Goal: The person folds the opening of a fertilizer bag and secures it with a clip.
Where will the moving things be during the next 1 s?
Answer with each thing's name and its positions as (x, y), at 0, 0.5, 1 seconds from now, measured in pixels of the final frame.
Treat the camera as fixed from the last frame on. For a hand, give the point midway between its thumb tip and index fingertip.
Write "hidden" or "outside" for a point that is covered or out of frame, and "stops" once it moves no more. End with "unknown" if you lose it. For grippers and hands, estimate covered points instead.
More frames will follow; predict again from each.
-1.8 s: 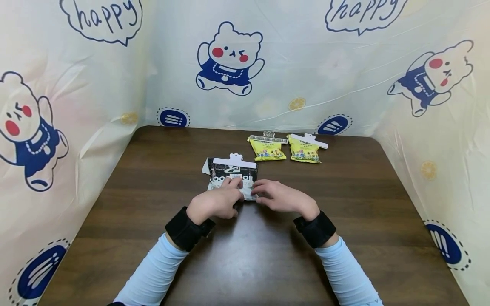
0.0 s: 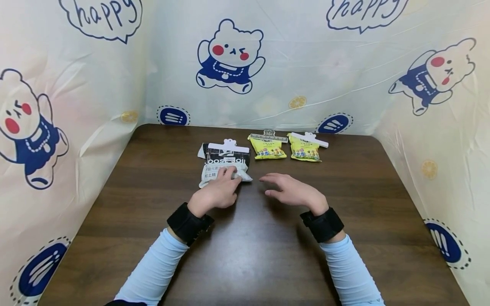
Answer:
black and white fertilizer bag with white clip: (226, 163) (223, 159) (223, 153)
left hand: (233, 187) (231, 182) (229, 176)

